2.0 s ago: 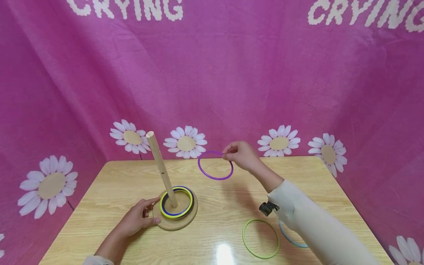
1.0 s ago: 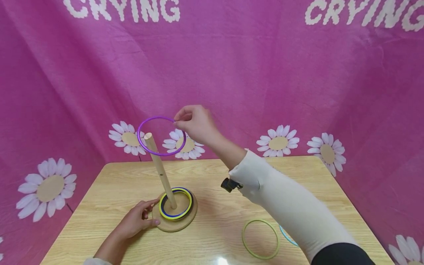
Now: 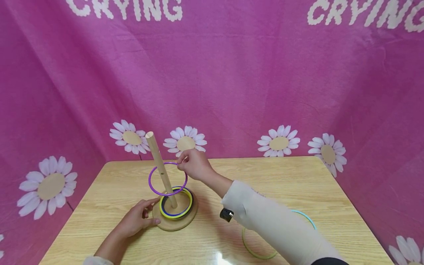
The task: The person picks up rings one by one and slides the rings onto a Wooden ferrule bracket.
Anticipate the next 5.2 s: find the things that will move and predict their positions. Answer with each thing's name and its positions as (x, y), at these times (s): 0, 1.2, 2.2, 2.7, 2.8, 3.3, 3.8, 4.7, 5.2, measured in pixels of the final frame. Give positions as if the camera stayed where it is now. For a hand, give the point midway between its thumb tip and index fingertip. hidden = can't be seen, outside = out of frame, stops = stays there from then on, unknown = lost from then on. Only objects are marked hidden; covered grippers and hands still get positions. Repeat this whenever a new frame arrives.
purple plastic ring: (168, 179) (174, 203) stops
light green plastic ring: (260, 239) (260, 239) (260, 239) (260, 239) (260, 239) (260, 239) (260, 239) (259, 237) (250, 232)
right hand: (183, 165) (190, 189) (198, 186) (219, 187) (224, 189) (246, 206) (252, 214) (252, 215) (247, 210)

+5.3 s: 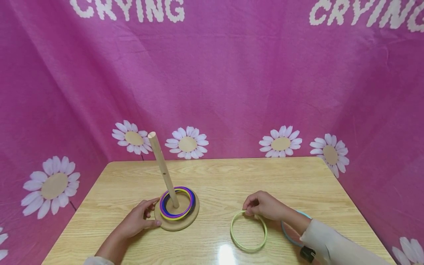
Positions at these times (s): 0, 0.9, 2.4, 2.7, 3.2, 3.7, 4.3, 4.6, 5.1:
light green plastic ring: (248, 230) (204, 180) (169, 162) (171, 175) (177, 195) (179, 199) (183, 197) stops
right hand: (246, 208) (211, 164) (183, 149) (186, 161) (191, 179) (193, 185) (197, 184) (208, 182) (236, 184)

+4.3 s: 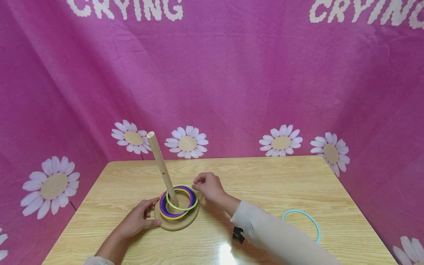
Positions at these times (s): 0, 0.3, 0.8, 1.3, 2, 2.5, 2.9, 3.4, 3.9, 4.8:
light blue plastic ring: (301, 228) (301, 228) (301, 228) (301, 228) (301, 228) (300, 228) (290, 227) (274, 219) (242, 202) (190, 147)
right hand: (197, 183) (207, 181) (236, 183) (267, 194) (284, 207) (285, 208) (282, 206) (270, 201) (245, 186) (202, 134)

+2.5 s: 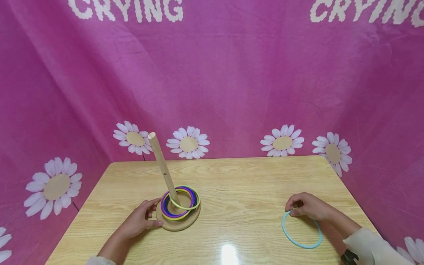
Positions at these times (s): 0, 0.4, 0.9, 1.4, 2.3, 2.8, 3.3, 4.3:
light blue plastic ring: (301, 228) (291, 227) (275, 219) (244, 203) (191, 148) (165, 137) (168, 158) (181, 195)
right hand: (286, 209) (283, 207) (271, 201) (246, 187) (202, 135) (181, 124) (182, 144) (195, 182)

